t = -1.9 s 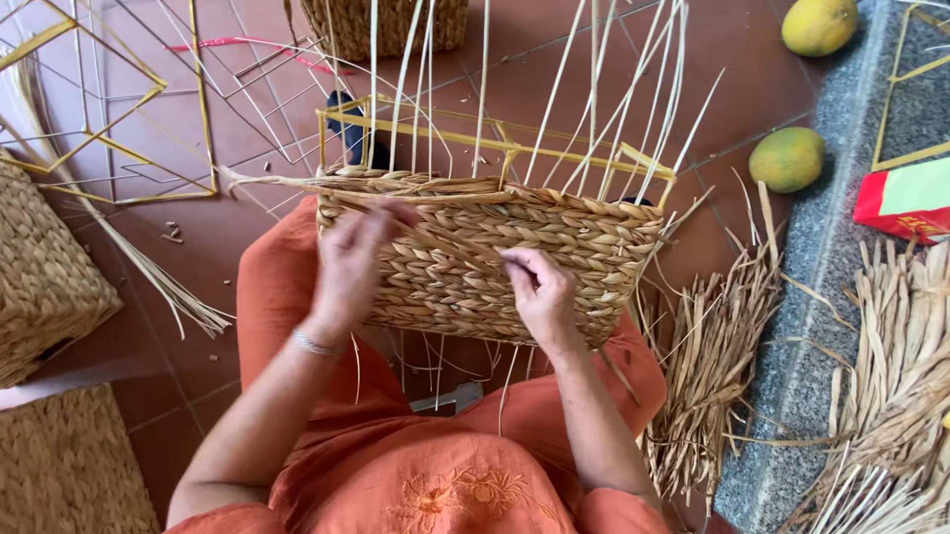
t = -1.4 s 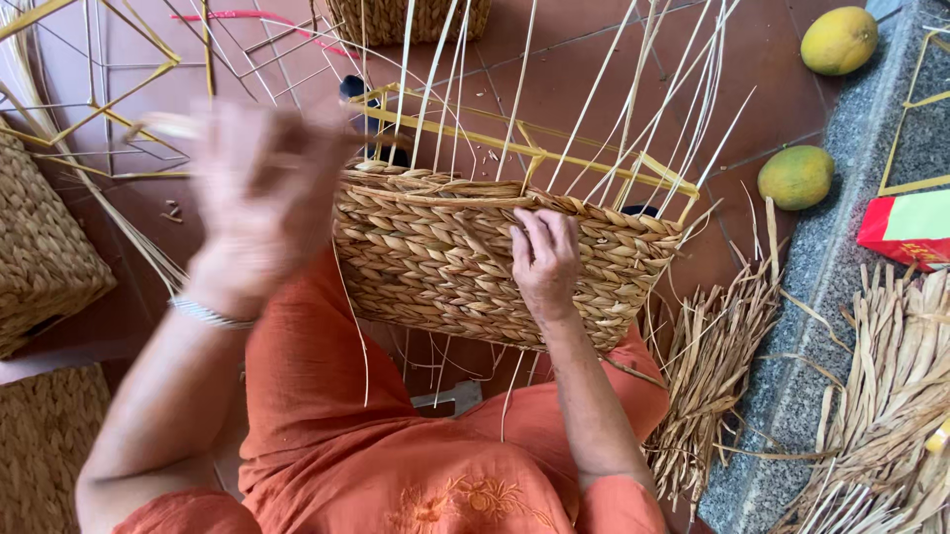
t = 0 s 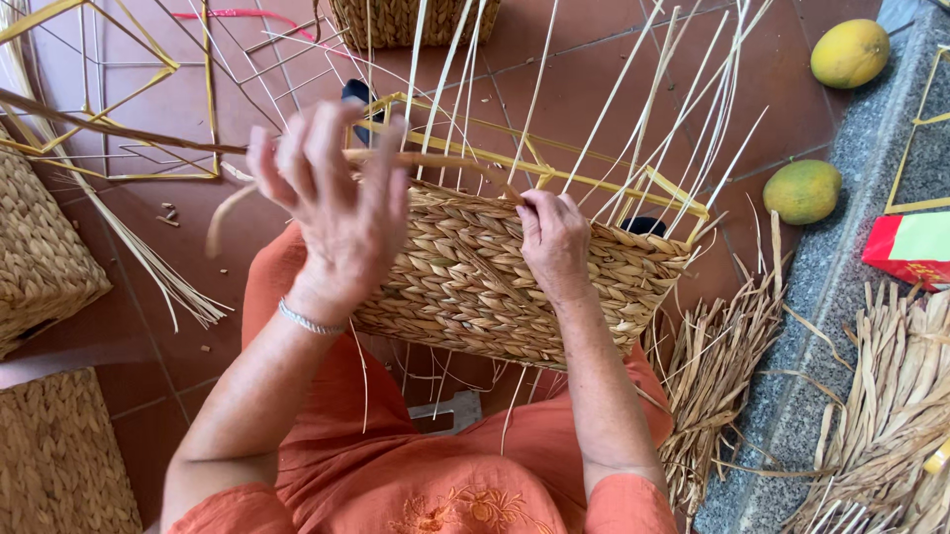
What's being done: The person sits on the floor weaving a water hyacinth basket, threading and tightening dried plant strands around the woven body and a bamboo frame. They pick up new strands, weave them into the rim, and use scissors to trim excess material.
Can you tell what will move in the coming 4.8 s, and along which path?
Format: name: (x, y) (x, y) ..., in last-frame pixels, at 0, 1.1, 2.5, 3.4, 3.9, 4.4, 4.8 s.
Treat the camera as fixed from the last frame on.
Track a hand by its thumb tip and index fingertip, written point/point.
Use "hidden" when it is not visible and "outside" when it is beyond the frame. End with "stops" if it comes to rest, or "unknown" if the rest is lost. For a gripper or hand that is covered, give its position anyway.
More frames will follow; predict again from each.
dried water hyacinth strand: (356, 156) (339, 71) (351, 180) (337, 163) (374, 133) (392, 138) (333, 168)
left hand: (407, 184)/(417, 163) (452, 184)/(475, 143) (313, 180)/(287, 172) (419, 187)/(430, 165) (486, 171)/(485, 169) (401, 194)/(437, 207) (435, 210)/(427, 131)
right hand: (518, 203)/(524, 198) (510, 209)/(509, 205) (517, 190)/(526, 189) (492, 209)/(491, 196) (508, 201)/(510, 200) (497, 192)/(500, 184) (486, 205)/(486, 200)

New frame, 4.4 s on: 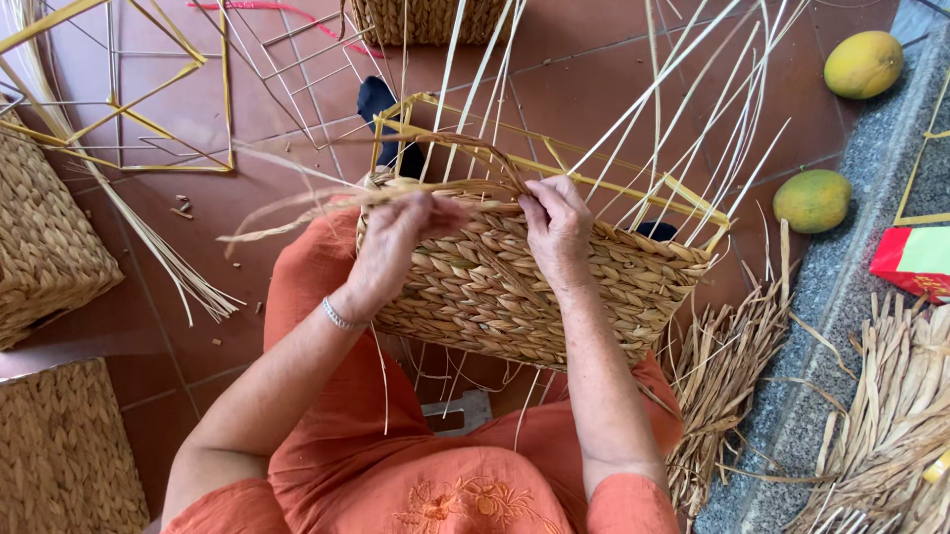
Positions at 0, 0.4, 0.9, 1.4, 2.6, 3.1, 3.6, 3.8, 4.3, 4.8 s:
dried water hyacinth strand: (416, 138) (355, 167) (366, 211) (425, 203) (367, 135) (344, 126) (426, 181) (435, 215) (498, 252) (325, 162)
left hand: (427, 196)/(460, 209) (460, 213)/(457, 134) (434, 223)/(435, 210) (409, 219)/(418, 199) (479, 192)/(484, 184) (461, 192)/(479, 198) (411, 183)/(414, 177) (407, 181)/(412, 174) (459, 262)/(454, 238) (110, 98)/(116, 77)
right hand: (518, 195)/(522, 188) (506, 208)/(507, 203) (522, 185)/(525, 187) (503, 178)/(552, 150) (509, 192)/(509, 186) (490, 186)/(490, 184) (489, 197)/(495, 175) (512, 263)/(519, 255) (511, 295)/(516, 288) (507, 213)/(509, 194)

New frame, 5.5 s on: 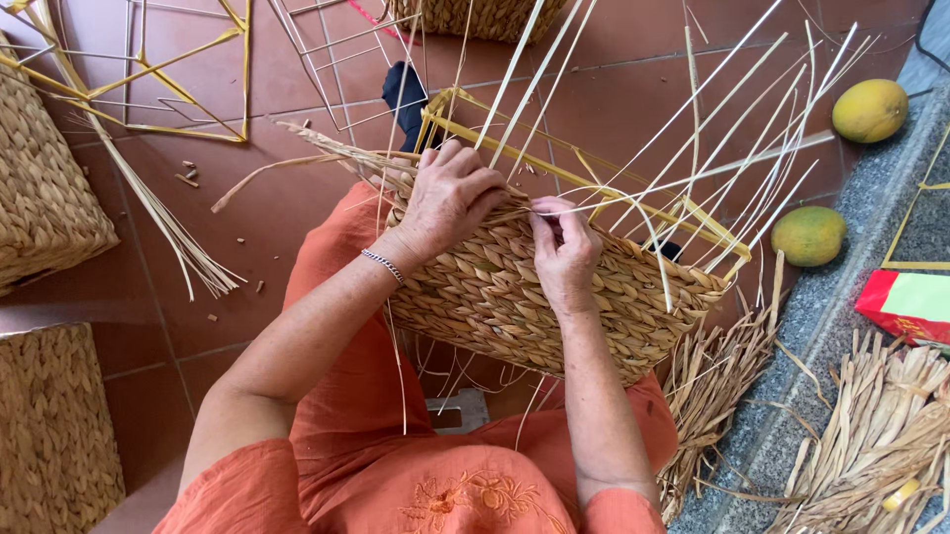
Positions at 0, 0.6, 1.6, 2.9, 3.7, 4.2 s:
dried water hyacinth strand: (416, 181) (411, 165) (408, 161) (417, 157) (441, 204) (442, 196)
left hand: (501, 200)/(497, 187) (501, 200)/(501, 182) (432, 179)/(417, 171) (463, 179)/(487, 196) (427, 203)/(436, 192) (406, 185)/(408, 161)
right hand: (532, 211)/(539, 206) (531, 186)/(537, 188) (506, 203)/(506, 194) (511, 187)/(517, 179) (513, 182)/(515, 188) (510, 174)/(520, 169)

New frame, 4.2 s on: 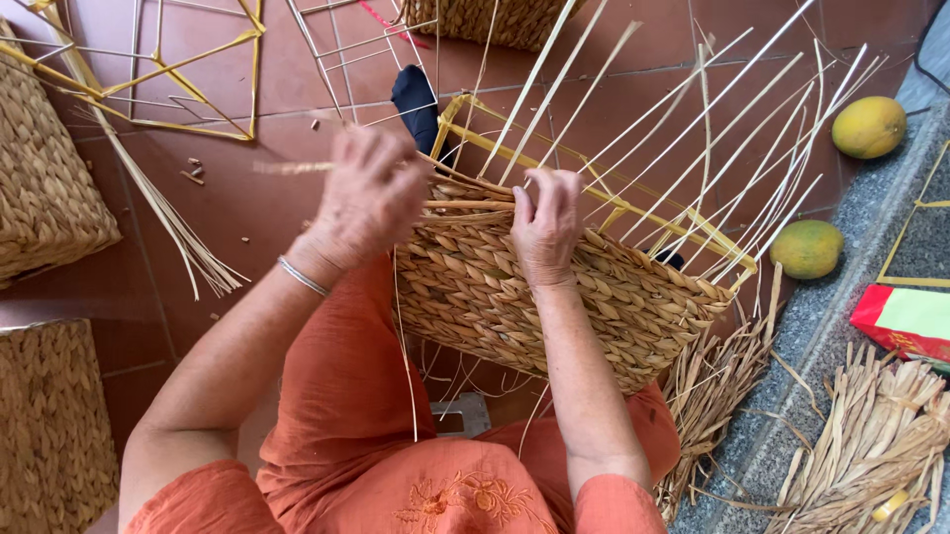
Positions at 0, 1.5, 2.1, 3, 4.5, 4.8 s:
dried water hyacinth strand: (453, 203) (458, 126) (444, 229) (426, 165) (443, 207) (423, 214)
left hand: (418, 191)/(421, 168) (445, 157)/(471, 189) (438, 190)/(435, 175) (409, 194)/(407, 183) (445, 179)/(439, 131) (423, 166)/(412, 165)
right hand: (521, 182)/(530, 178) (510, 188)/(517, 185) (503, 180)/(510, 190) (488, 201)/(485, 184) (480, 188)/(481, 183) (478, 176)/(482, 174)

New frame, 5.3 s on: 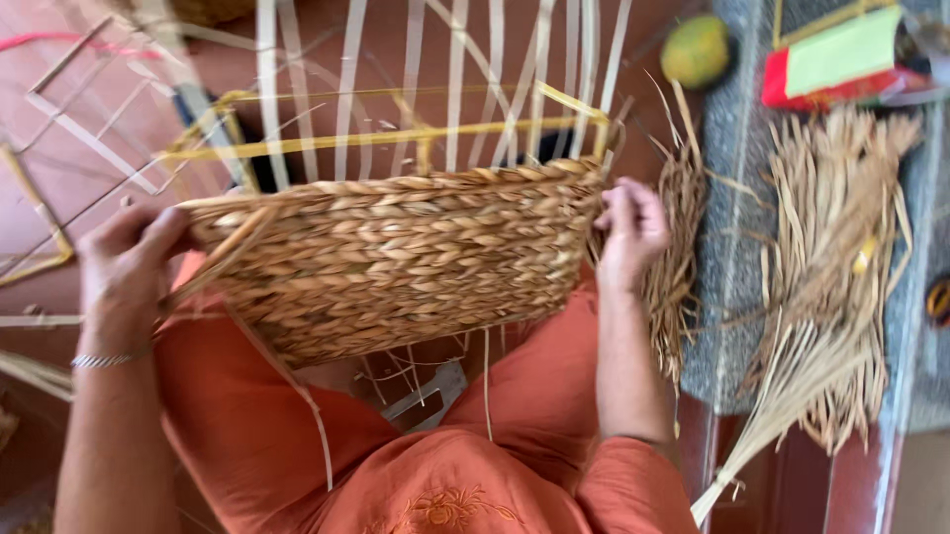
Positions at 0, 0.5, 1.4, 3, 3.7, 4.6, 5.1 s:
partly woven basket on yellow frame: (401, 245) (337, 256) (337, 247) (425, 240) (410, 246) (407, 243) (418, 237)
dried water hyacinth strand: (230, 249) (142, 261) (144, 266) (236, 265) hidden hidden hidden
dried water hyacinth strand: hidden (585, 266) (567, 268) (46, 89) (374, 207) (172, 229) (93, 224)
left hand: (174, 216)/(185, 221) (114, 231)/(129, 239) (101, 212)/(119, 220) unknown
right hand: (615, 191)/(618, 181) (608, 245)/(606, 238) (578, 265)/(583, 261) (311, 186)/(299, 160) (310, 201)/(310, 194) (293, 187)/(277, 183) (283, 181)/(290, 172)

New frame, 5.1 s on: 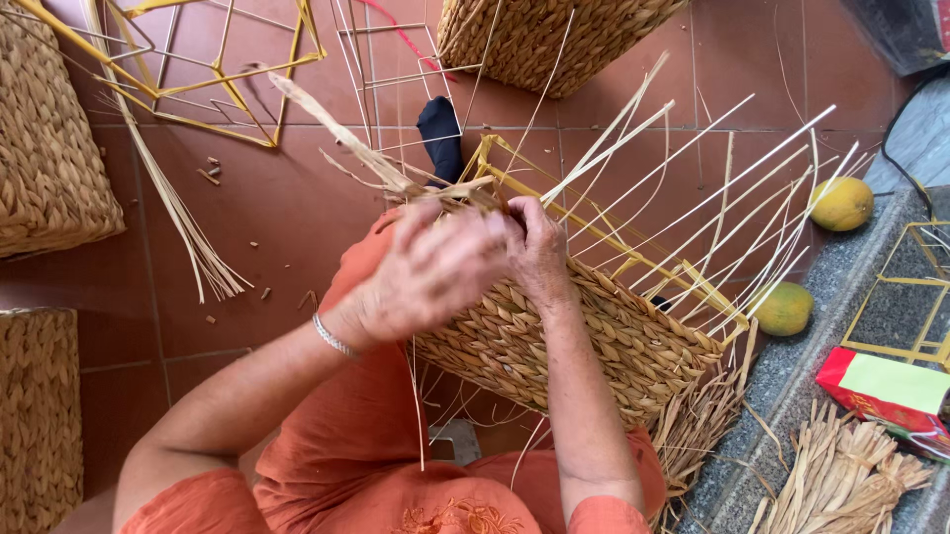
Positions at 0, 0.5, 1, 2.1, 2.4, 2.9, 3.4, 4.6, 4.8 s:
dried water hyacinth strand: (371, 156) (567, 66) (450, 139) (444, 198) (412, 188) (372, 169) (415, 173) (425, 100) (463, 113)
left hand: (474, 273)/(494, 259) (409, 153)/(406, 116) (488, 181)/(489, 177) (440, 196)/(436, 188) (442, 243)/(444, 213) (447, 208)/(458, 198) (430, 227)/(428, 207) (435, 172)/(439, 152) (471, 183)/(482, 180)
right hand: (499, 212)/(507, 210) (500, 211)/(507, 208) (505, 211)/(509, 204) (492, 202)/(506, 197) (484, 198)/(482, 190) (471, 223)/(471, 202) (477, 208)/(478, 198) (488, 192)/(499, 180) (489, 195)/(505, 178)

